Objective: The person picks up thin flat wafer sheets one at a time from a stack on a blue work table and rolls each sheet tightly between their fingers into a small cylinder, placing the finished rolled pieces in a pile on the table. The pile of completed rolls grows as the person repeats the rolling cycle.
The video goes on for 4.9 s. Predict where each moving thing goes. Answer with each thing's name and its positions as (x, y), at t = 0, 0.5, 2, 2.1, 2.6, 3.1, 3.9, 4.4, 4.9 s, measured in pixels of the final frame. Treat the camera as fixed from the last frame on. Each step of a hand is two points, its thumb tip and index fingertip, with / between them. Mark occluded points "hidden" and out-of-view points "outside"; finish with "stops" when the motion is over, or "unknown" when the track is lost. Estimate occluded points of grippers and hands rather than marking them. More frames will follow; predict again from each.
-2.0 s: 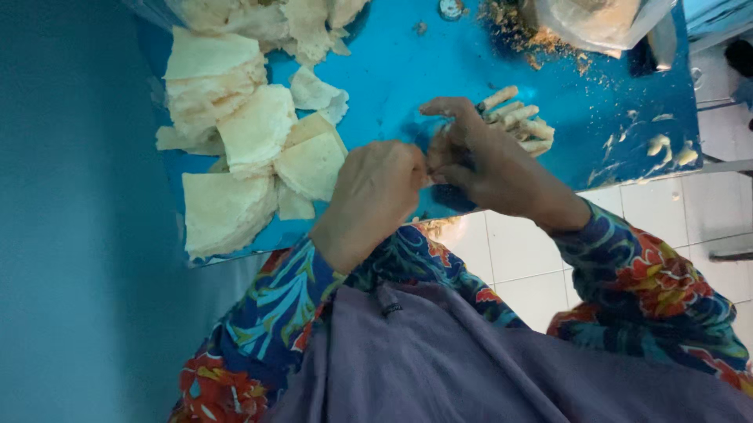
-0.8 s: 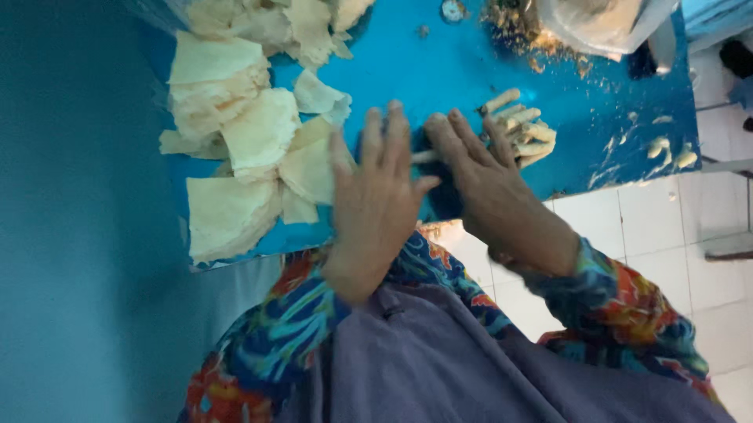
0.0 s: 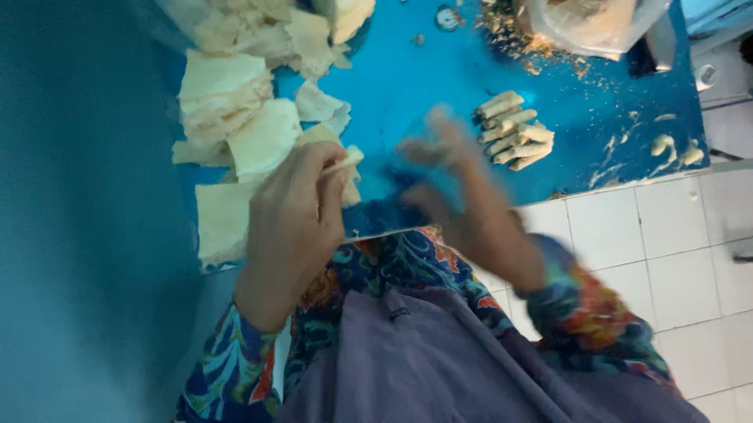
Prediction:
thin pale wafer sheet: (342, 163) (395, 171) (439, 191) (438, 198) (417, 213) stops
left hand: (341, 172)/(336, 160) (402, 193)/(385, 143) (418, 232)/(415, 218) (416, 239)/(414, 225) (391, 248)/(403, 230) stops
right hand: (418, 192)/(440, 124) (406, 194)/(429, 119) (493, 205)/(475, 150) (494, 212)/(457, 165) (446, 249)/(417, 188) (464, 244)/(424, 178) (452, 204)/(414, 179) (478, 211)/(422, 206) (487, 245)/(462, 241)

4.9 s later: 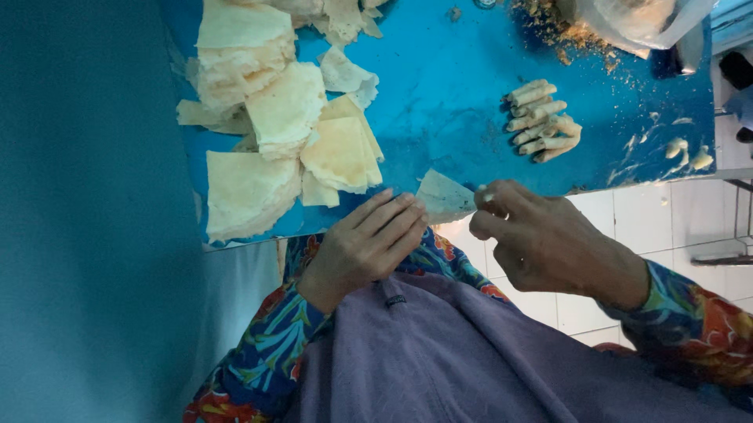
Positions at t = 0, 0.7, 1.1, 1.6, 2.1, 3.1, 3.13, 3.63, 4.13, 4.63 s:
right hand: (507, 237)/(483, 231) (514, 239)/(503, 224) (620, 239)/(625, 219) (622, 223)/(615, 214) (587, 235)/(569, 220) unknown

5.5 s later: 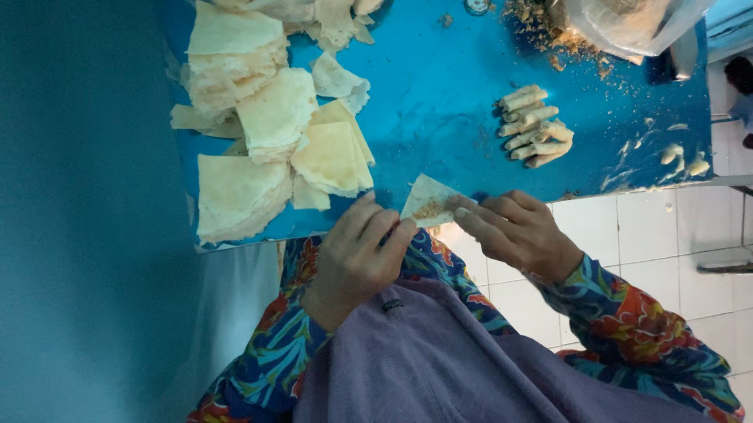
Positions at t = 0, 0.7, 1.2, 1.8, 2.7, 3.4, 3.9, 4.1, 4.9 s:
thin pale wafer sheet: (432, 202) (432, 204) (431, 200) (428, 194) (427, 190) (427, 185) (428, 186) (424, 170) hidden
left hand: (404, 227)/(408, 222) (415, 241)/(420, 222) (418, 235)/(425, 217) (423, 227)/(429, 207) (413, 216)/(414, 203) (411, 215)/(415, 196) (427, 224)/(417, 181) (426, 192)/(397, 134) (349, 152)/(343, 144)
right hand: (469, 227)/(462, 211) (470, 226)/(463, 220) (450, 233)/(441, 214) (445, 219)/(443, 190) (451, 206)/(437, 183) (450, 208)/(441, 174) (466, 218)/(441, 185) (477, 198)/(445, 141) (516, 130)/(543, 59)

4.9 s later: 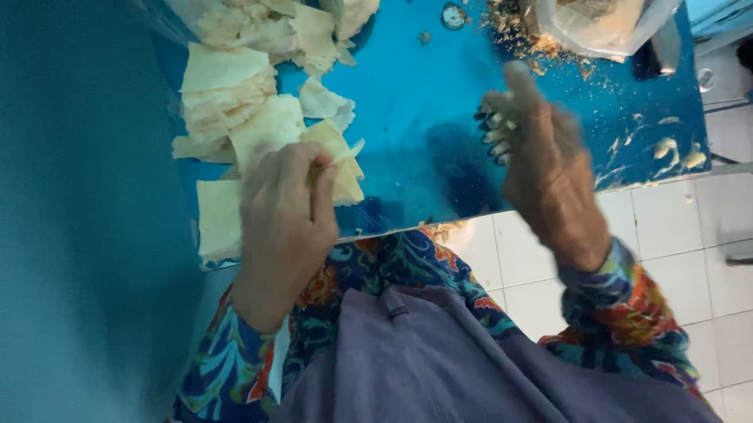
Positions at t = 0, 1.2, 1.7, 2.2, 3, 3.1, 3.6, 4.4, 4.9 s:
thin pale wafer sheet: (346, 154) (440, 179) (496, 158) (433, 180) (433, 180) (433, 180) (428, 198) stops
thin pale wafer sheet: (342, 157) (437, 178) (372, 189) (331, 170) stops
left hand: (334, 170)/(327, 163) (440, 195)/(419, 154) (358, 178)/(357, 157) (413, 222)/(417, 201) (412, 229)/(419, 206) (409, 229)/(420, 207) (403, 237)/(416, 218) stops
right hand: (496, 137)/(508, 70) (458, 193)/(477, 121) (521, 146)/(531, 101) (518, 203)/(507, 176) (651, 189)/(608, 175) (649, 200)/(608, 192) (486, 192)/(436, 182) (457, 190)/(420, 171) (490, 231)/(435, 188)

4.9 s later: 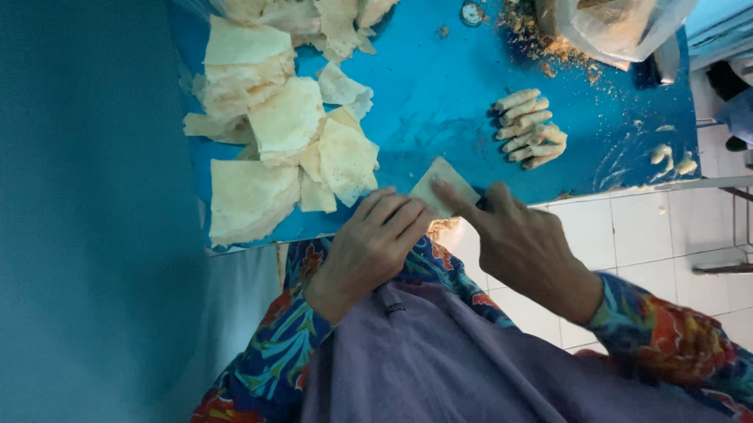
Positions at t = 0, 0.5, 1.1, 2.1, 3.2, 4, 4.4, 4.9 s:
left hand: (412, 229)/(427, 209) (413, 229)/(428, 210) (407, 230)/(425, 210) (408, 204)/(396, 192) (425, 207)/(418, 203) (422, 226)/(434, 203) (425, 217)/(432, 195) (419, 225)/(433, 204)
right hand: (497, 226)/(447, 181) (483, 211)/(460, 203) (517, 235)/(506, 202) outside (488, 195)/(479, 183) (469, 226)/(461, 181) (467, 217)/(453, 178) (474, 215)/(466, 176)

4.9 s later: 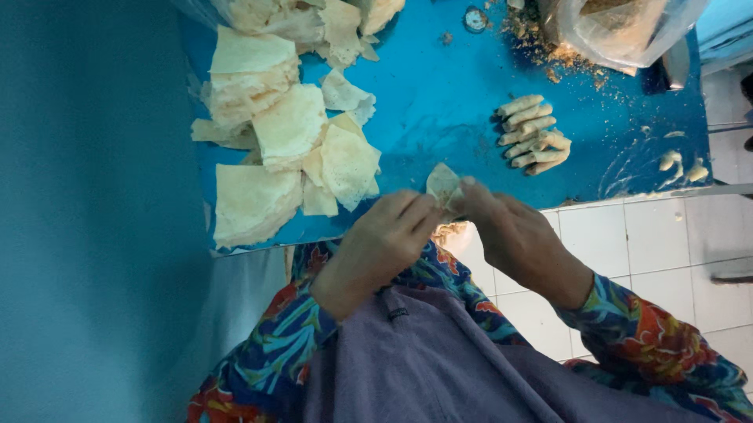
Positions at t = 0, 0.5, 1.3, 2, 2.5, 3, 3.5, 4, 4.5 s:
thin pale wafer sheet: (444, 192) (440, 183) (444, 184) (443, 183) (442, 173) (444, 183) (456, 164) hidden hidden
thin pale wafer sheet: (351, 163) (351, 163) (351, 163) (351, 163) (351, 163) (351, 163) (364, 161) (365, 159) (452, 184)
left hand: (419, 230)/(433, 209) (424, 208)/(430, 194) (431, 192)/(428, 186) (432, 188)/(430, 184) (424, 201)/(425, 194) (430, 221)/(430, 177) (343, 151)/(345, 147) (353, 156)/(354, 146) (434, 195)/(425, 163)
right hand: (475, 220)/(466, 182) (459, 206)/(447, 161) (457, 200)/(445, 139) (459, 189)/(451, 130) (461, 197)/(450, 152) (475, 215)/(458, 173) (474, 167)/(472, 125) (495, 160)/(521, 91) (478, 178)/(503, 104)

